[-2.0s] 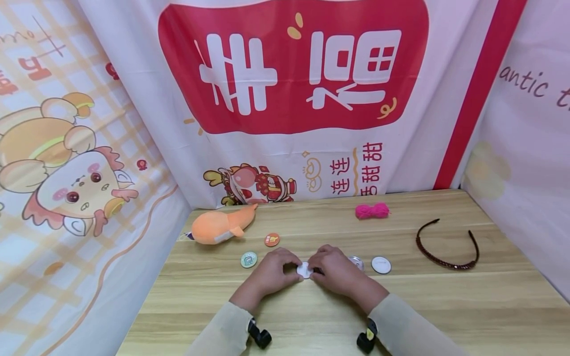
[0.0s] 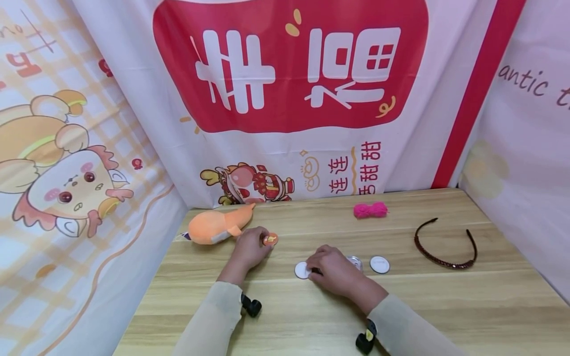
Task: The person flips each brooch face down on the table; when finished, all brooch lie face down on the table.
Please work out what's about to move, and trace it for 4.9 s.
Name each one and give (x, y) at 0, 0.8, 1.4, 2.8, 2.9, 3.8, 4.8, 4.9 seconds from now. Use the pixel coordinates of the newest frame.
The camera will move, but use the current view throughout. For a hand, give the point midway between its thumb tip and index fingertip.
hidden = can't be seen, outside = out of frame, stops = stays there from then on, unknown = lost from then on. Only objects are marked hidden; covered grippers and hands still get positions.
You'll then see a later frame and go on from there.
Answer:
orange round brooch with white back: (270, 239) (276, 259) (278, 269) (278, 269) (279, 269) (280, 271) stops
left hand: (267, 240) (273, 258) (273, 271) (274, 269) (275, 269) (272, 265) (277, 273) (277, 274)
right hand: (302, 270) (302, 270) (302, 270) (278, 274) (278, 272) (278, 268) (280, 273) (280, 273)

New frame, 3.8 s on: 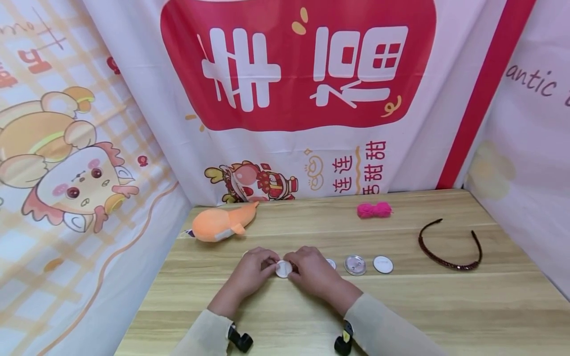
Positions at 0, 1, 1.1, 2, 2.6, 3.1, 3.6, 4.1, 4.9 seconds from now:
green round brooch with white back: (249, 256) (249, 256) (249, 256) (249, 257) (249, 257) (250, 259) (255, 275) stops
left hand: (276, 263) (280, 271) (280, 272) (265, 261) (246, 259) (246, 262) (250, 277) stops
right hand: (281, 267) (283, 271) (284, 272) (284, 273) (285, 273) (285, 273) (285, 273) (285, 273) (270, 274)

